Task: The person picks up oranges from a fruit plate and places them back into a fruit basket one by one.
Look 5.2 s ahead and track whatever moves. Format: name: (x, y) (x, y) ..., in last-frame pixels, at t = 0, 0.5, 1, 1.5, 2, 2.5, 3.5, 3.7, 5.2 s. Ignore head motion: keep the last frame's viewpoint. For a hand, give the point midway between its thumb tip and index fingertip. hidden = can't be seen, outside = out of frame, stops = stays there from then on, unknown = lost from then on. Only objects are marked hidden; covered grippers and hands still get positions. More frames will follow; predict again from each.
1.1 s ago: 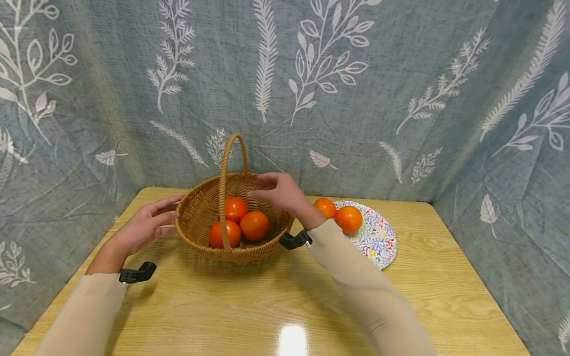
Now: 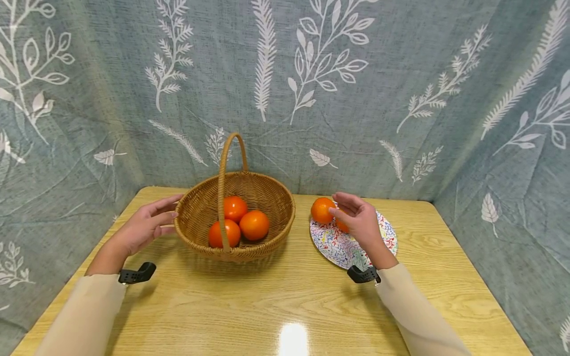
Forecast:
orange: (346, 222) (346, 222) (346, 222) (349, 220) (349, 219) (349, 219) (350, 219) (352, 219) (316, 195)
right hand: (319, 202) (335, 204) (336, 206) (334, 211) (335, 211) (335, 210) (338, 210) (338, 210) (303, 188)

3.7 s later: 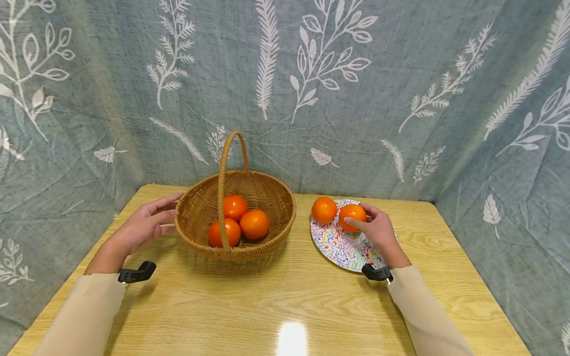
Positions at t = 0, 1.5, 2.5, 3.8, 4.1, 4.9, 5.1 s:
orange: (353, 219) (317, 194) (270, 182) (250, 189) (249, 189) (259, 204) (259, 204)
right hand: (339, 209) (304, 188) (258, 176) (239, 184) (240, 186) (247, 192) (246, 190)

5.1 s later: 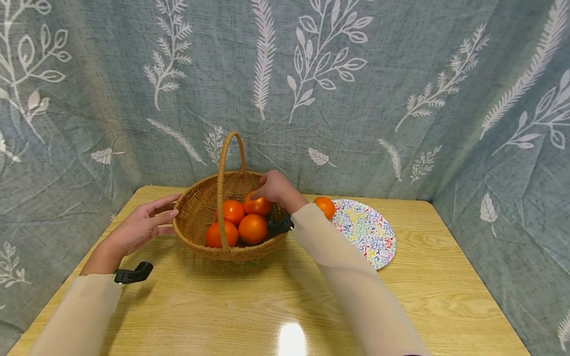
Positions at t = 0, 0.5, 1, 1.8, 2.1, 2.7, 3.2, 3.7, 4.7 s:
right hand: (245, 190) (256, 178) (289, 178) (316, 196) (319, 198) (315, 201) (309, 203) (309, 204) (310, 200)

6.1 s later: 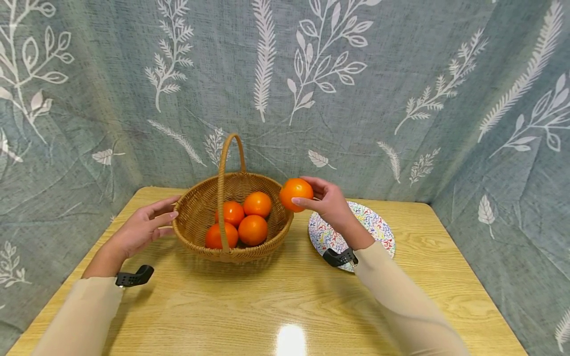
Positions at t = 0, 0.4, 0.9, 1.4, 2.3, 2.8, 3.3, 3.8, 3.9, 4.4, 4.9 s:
orange: (297, 195) (284, 191) (268, 189) (252, 187) (223, 185) (210, 189) (203, 203) (203, 208) (202, 208) (204, 213) (204, 213)
right hand: (285, 189) (273, 185) (256, 183) (240, 180) (215, 178) (203, 182) (195, 196) (193, 203) (193, 204) (198, 204) (201, 202)

